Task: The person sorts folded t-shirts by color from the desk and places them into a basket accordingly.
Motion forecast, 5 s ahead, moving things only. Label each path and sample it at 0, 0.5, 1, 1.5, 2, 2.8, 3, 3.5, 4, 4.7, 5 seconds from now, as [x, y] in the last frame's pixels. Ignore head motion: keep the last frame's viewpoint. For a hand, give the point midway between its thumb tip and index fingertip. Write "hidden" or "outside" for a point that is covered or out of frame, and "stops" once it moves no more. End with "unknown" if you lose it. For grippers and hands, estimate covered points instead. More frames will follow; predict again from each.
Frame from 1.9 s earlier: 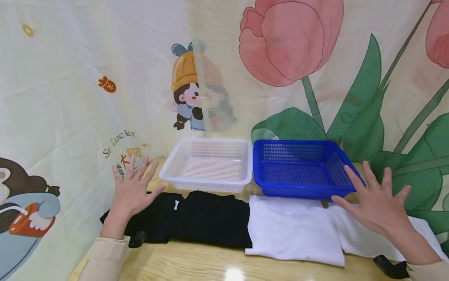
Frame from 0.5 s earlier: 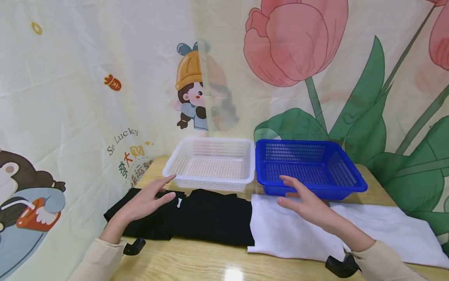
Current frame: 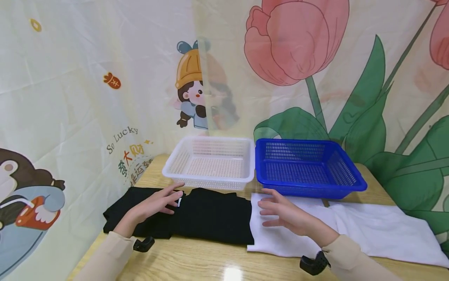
folded black t-shirt: [213, 216] [213, 216] [211, 214] [211, 213] [210, 212] [208, 194] [208, 178] [211, 157] [212, 152] [212, 156] [213, 157]
left hand: [180, 189] [186, 193] [188, 198] [193, 204] [195, 204] [187, 185] [186, 171] [192, 153] [194, 147] [196, 152] [196, 152]
right hand: [259, 198] [245, 204] [235, 209] [228, 209] [225, 209] [227, 188] [226, 172] [228, 153] [227, 149] [226, 153] [225, 154]

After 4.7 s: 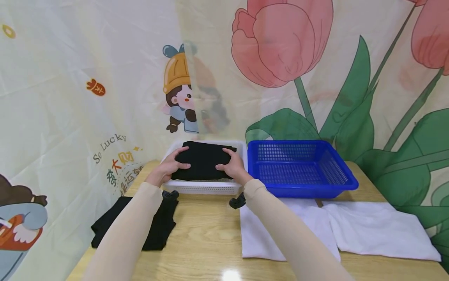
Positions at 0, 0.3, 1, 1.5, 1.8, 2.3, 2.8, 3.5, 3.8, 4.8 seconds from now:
folded black t-shirt: [139, 223] [139, 223] [139, 223] [139, 223] [139, 223] [139, 223] [139, 223] [139, 223] [139, 223] [152, 223]
left hand: [187, 157] [187, 157] [188, 158] [187, 160] [187, 163] [184, 165] [176, 158] [134, 179] [120, 194] [135, 212]
right hand: [217, 157] [217, 158] [217, 159] [216, 163] [216, 166] [218, 159] [235, 150] [224, 177] [217, 192] [199, 211]

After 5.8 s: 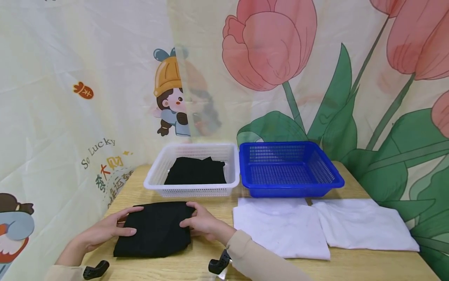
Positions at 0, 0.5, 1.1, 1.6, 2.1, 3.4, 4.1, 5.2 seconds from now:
folded black t-shirt: [155, 229] [157, 228] [159, 228] [162, 226] [165, 218] [195, 169] [195, 163] [195, 170]
left hand: [136, 220] [138, 218] [139, 217] [138, 215] [139, 204] [172, 156] [174, 154] [177, 163]
right hand: [180, 216] [179, 212] [180, 214] [183, 212] [188, 203] [213, 158] [211, 156] [211, 165]

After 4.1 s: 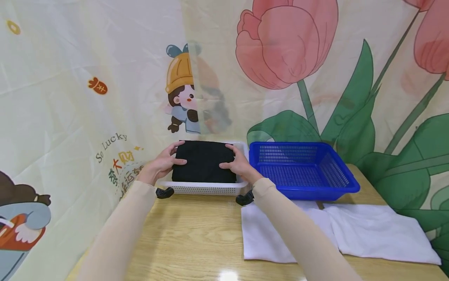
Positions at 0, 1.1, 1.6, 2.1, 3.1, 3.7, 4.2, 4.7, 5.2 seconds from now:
folded white t-shirt: [290, 232] [290, 232] [290, 232] [290, 232] [290, 232] [290, 232] [288, 230] [285, 230] [281, 229]
left hand: [183, 151] [186, 161] [187, 163] [184, 159] [229, 192] [240, 212] [245, 214] [250, 218] [249, 218]
right hand: [220, 154] [220, 163] [217, 166] [227, 155] [317, 192] [328, 214] [320, 216] [314, 217] [307, 217]

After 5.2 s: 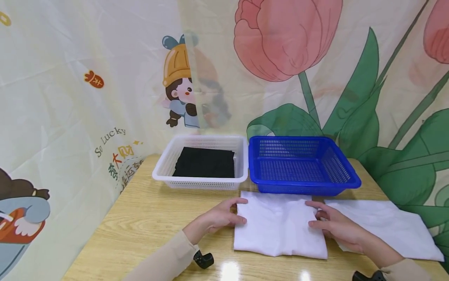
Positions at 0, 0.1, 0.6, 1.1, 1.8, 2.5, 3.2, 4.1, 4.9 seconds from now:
folded white t-shirt: [279, 225] [279, 225] [278, 226] [280, 227] [296, 224] [303, 176] [307, 158] [301, 163] [297, 167]
left hand: [246, 214] [246, 214] [247, 215] [249, 216] [259, 210] [269, 164] [277, 148] [275, 153] [273, 160]
right hand: [306, 214] [306, 214] [303, 219] [302, 220] [325, 212] [330, 163] [331, 148] [322, 153] [314, 162]

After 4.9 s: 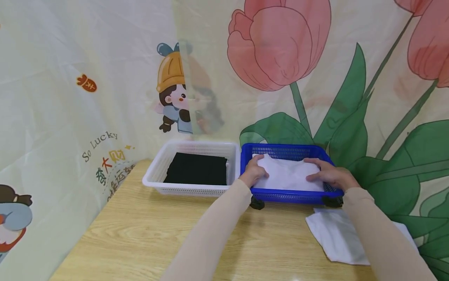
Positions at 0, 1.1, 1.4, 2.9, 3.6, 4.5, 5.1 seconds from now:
folded white t-shirt: [359, 237] [359, 237] [359, 237] [359, 238] [344, 235] [331, 235] [325, 235]
left hand: [265, 167] [265, 169] [272, 166] [313, 225] [310, 222] [303, 224] [298, 224]
right hand: [304, 170] [305, 170] [326, 165] unknown

